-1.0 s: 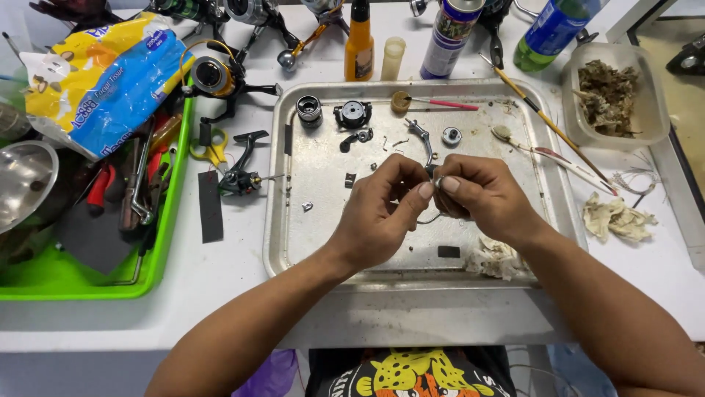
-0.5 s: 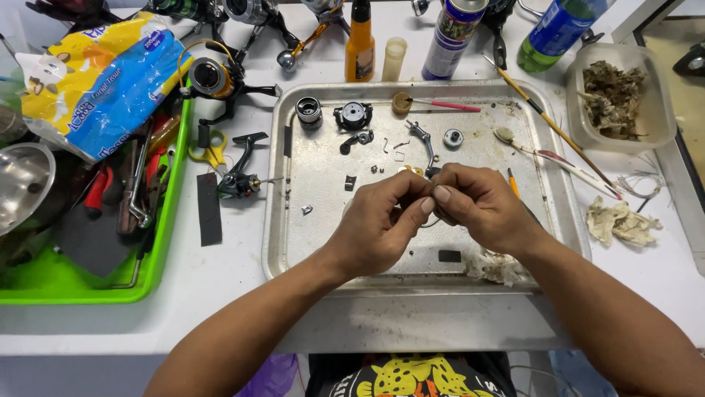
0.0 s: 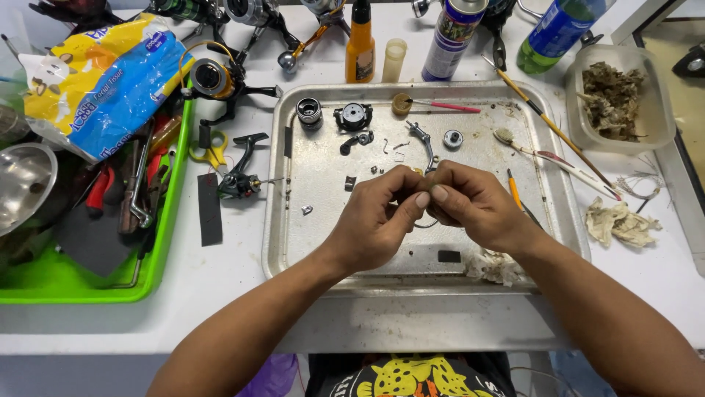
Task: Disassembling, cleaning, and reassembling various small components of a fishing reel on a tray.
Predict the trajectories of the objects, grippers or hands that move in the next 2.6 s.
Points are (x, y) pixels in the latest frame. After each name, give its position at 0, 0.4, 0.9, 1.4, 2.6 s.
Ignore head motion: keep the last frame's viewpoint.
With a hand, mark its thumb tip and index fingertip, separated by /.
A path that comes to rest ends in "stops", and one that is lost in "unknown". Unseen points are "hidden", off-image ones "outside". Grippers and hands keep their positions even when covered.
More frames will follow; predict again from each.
left hand: (425, 194)/(430, 197) (423, 191)/(427, 197) (418, 192)/(424, 198) (412, 192)/(411, 198) (417, 201)/(418, 200)
right hand: (434, 187)/(435, 209) (433, 187)/(427, 204) (432, 189)/(421, 205) stops

